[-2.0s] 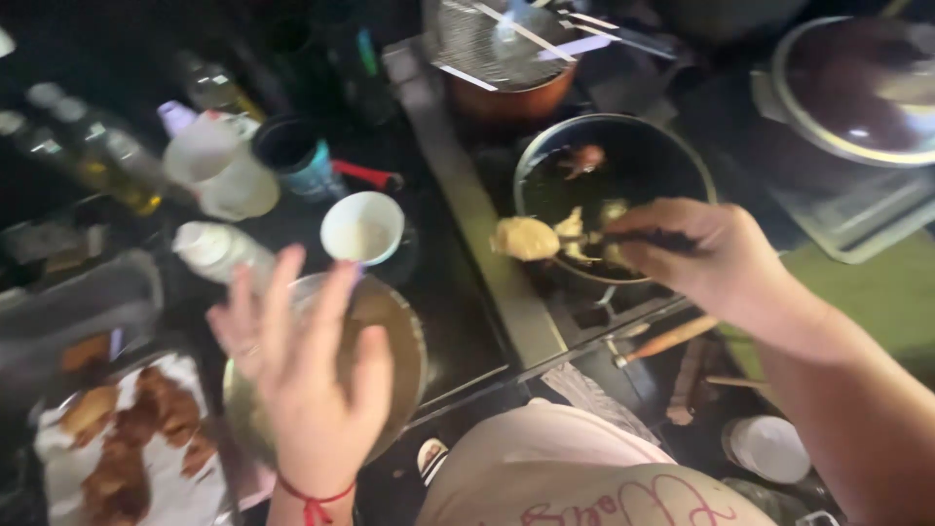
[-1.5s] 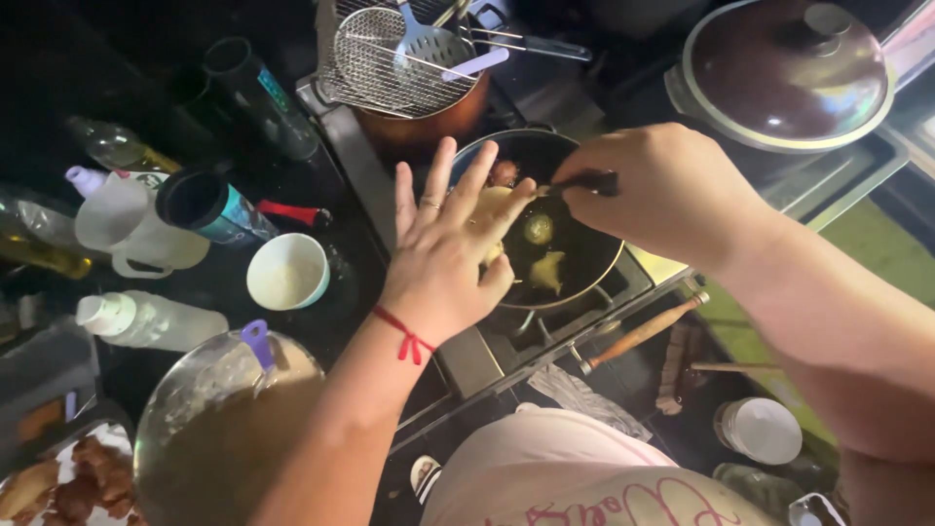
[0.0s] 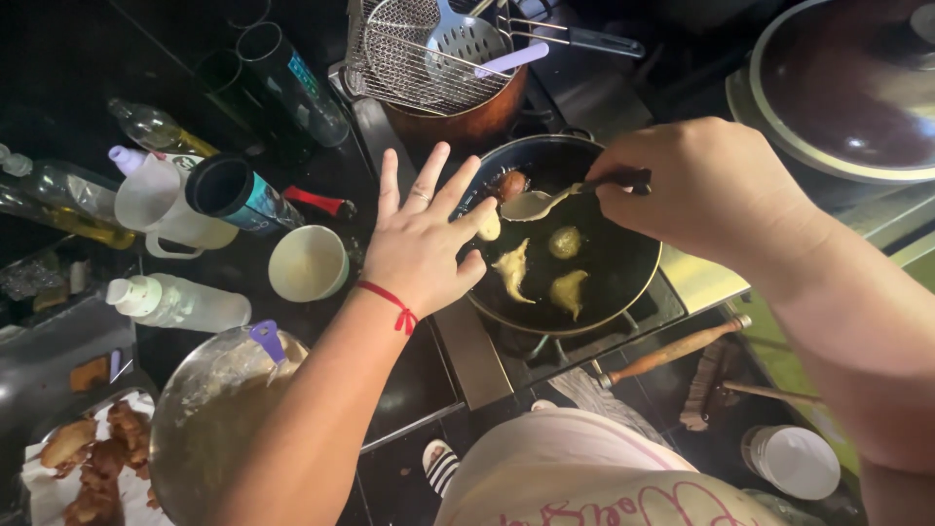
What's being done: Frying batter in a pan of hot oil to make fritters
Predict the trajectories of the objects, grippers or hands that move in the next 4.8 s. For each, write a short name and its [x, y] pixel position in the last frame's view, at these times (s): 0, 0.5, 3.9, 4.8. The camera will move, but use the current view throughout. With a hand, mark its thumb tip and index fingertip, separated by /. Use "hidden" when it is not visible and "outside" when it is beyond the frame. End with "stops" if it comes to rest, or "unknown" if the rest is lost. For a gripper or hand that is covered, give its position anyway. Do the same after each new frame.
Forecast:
metal spoon with dark blue handle: [570, 191] [573, 210] [333, 406] [333, 406]
grey slotted skimmer: [465, 54] [465, 54] [571, 186] [529, 206]
left hand: [473, 254]/[496, 208] [476, 254]/[496, 193] outside unknown
right hand: [611, 189]/[597, 181] [609, 213]/[595, 203] [738, 138]/[736, 129] [699, 150]/[694, 158]

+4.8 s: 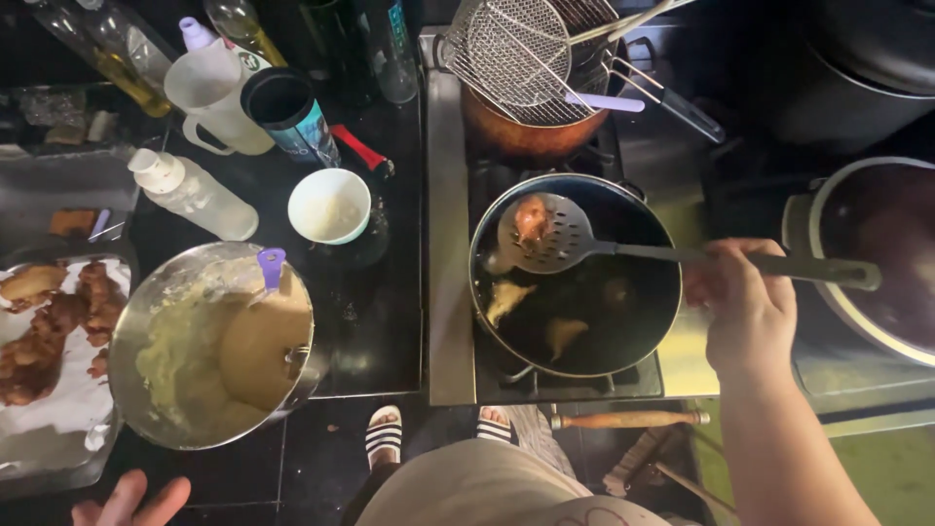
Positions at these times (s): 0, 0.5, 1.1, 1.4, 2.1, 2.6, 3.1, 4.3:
grey slotted skimmer: [549, 234] [610, 240] [611, 252] [612, 253] [607, 262] [595, 265] [591, 267] [603, 271]
round dark brown fritter: [532, 219] [605, 224] [613, 240] [619, 240] [607, 252] [599, 254] [590, 256] [601, 261]
right hand: [728, 251]/[719, 256] [809, 328]/[801, 324] [801, 341]/[793, 338] [804, 342]/[794, 335] [799, 343]/[791, 341] [786, 344]/[780, 345] [772, 353]/[768, 354] [785, 413]/[775, 391]

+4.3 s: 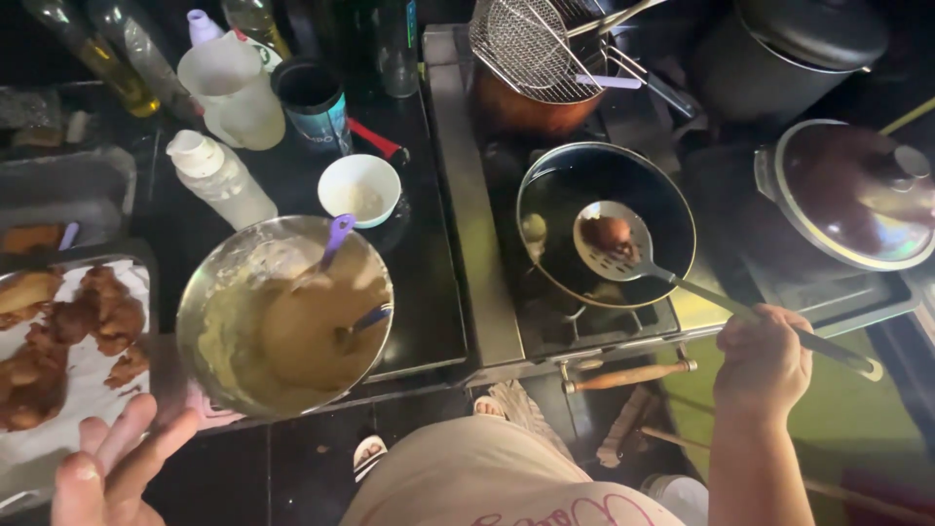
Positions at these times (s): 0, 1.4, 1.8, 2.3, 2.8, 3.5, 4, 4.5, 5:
metal spoon with dark blue handle: [365, 321] [365, 321] [365, 321] [365, 321] [365, 321] [365, 321] [365, 321] [365, 321] [331, 341]
grey slotted skimmer: [615, 241] [513, 176] [118, 350] outside [374, 23] [529, 54] hidden hidden hidden
round dark brown fritter: [609, 234] [500, 169] [148, 326] [46, 477] stops
left hand: [92, 525]/[86, 444] outside outside outside outside unknown
right hand: [788, 335]/[778, 318] [686, 292]/[688, 276] [287, 334]/[275, 309] [142, 380]/[160, 363] [571, 170]/[597, 129] [659, 32]/[656, 57] [621, 45]/[653, 66] [481, 206]/[483, 197] [348, 316]/[355, 327]

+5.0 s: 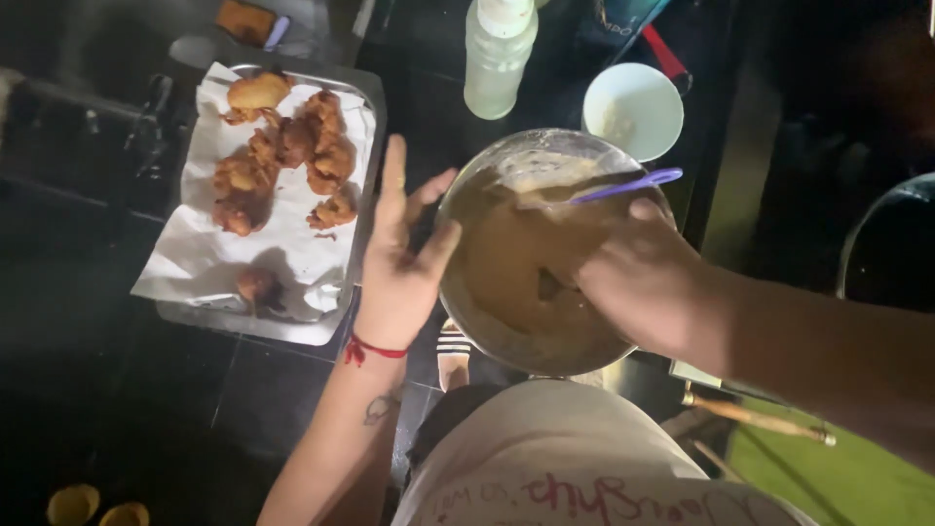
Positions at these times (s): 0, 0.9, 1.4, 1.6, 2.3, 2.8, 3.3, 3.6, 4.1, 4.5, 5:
metal spoon with dark blue handle: [562, 282] [536, 286] [590, 294] [593, 308] [602, 359] [598, 370] [586, 375] [644, 344] outside outside outside
steel mixing bowl of batter: [544, 251] [551, 259] [588, 300] [604, 309] [625, 308] [624, 300] [602, 285] [539, 251] [547, 250] stops
left hand: [451, 226]/[391, 143] [456, 206]/[427, 129] [519, 280]/[584, 186] [548, 286]/[630, 203] [563, 283]/[657, 202] [559, 284]/[648, 188] [515, 265]/[561, 162] [440, 253]/[416, 153] [682, 271]/[677, 184] outside outside
right hand: [596, 266]/[595, 279] [551, 290]/[569, 286] [642, 331]/[608, 302] [621, 352]/[581, 328] [657, 379]/[615, 354] [631, 398]/[609, 378] [631, 408]/[605, 387] [675, 394]/[684, 355] outside outside outside

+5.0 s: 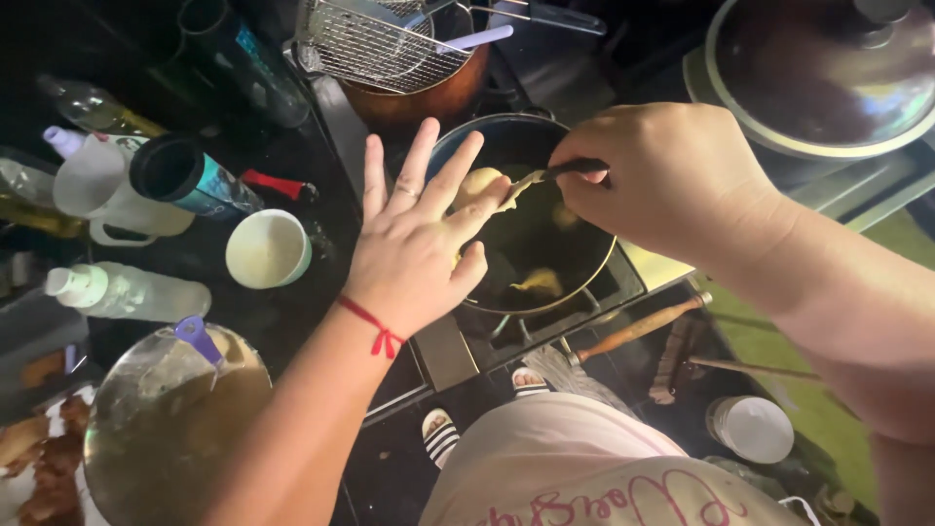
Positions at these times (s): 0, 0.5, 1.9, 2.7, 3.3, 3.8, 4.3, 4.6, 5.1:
metal spoon with dark blue handle: [538, 177] [543, 171] [538, 158] [205, 427] hidden hidden hidden [324, 462] [308, 457]
steel mixing bowl of batter: [178, 427] [178, 427] [178, 427] [178, 427] [187, 437] [194, 438] [206, 432] [201, 434] [171, 445]
left hand: [472, 242]/[508, 192] [462, 227]/[496, 180] [453, 209]/[486, 145] [78, 497]/outside [104, 485]/[1, 456] [120, 509]/[31, 450] [145, 504]/[47, 445] [137, 502]/[43, 450] [95, 516]/outside
right hand: [569, 174]/[561, 164] [578, 161]/[568, 161] [582, 157]/[563, 147] [234, 407]/[218, 403] [236, 432]/[223, 437] [340, 411]/[305, 431] [368, 431]/[338, 436] [345, 459]/[338, 451] [341, 457]/[331, 452]

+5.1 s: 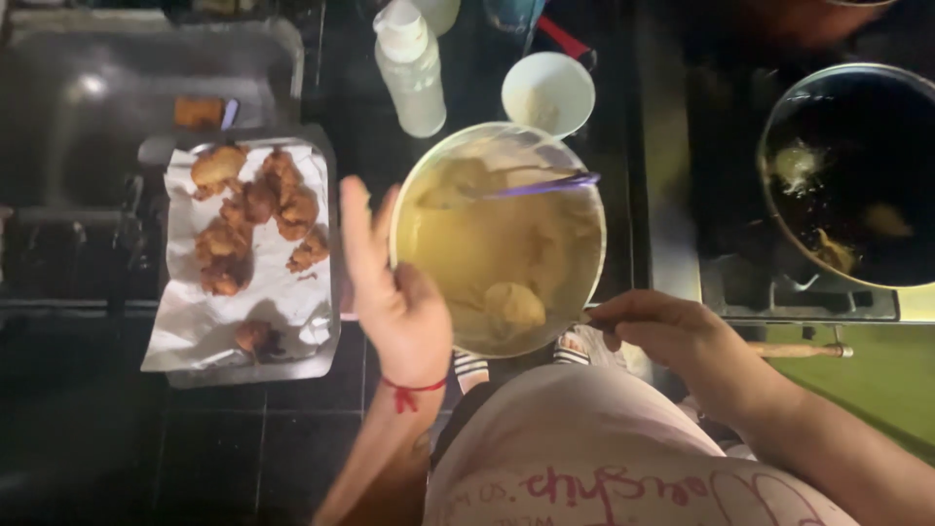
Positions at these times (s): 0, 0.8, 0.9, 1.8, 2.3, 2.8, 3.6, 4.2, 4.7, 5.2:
metal spoon with dark blue handle: [573, 316] [646, 214] [650, 222] outside outside outside outside outside [716, 182] [615, 196]
steel mixing bowl of batter: [498, 240] [470, 250] [469, 249] [516, 241] stops
left hand: [400, 272]/[347, 193] [404, 271]/[345, 214] [401, 272]/[349, 216] [905, 197]/outside [923, 167]/outside [891, 139]/outside [897, 126]/outside [919, 122]/outside [581, 242]/[668, 173] [410, 254]/[357, 179]
right hand: [626, 330]/[596, 322] [687, 238]/[671, 215] [685, 240]/[673, 217] outside outside outside outside outside [791, 190]/[756, 179] [685, 209]/[640, 190]

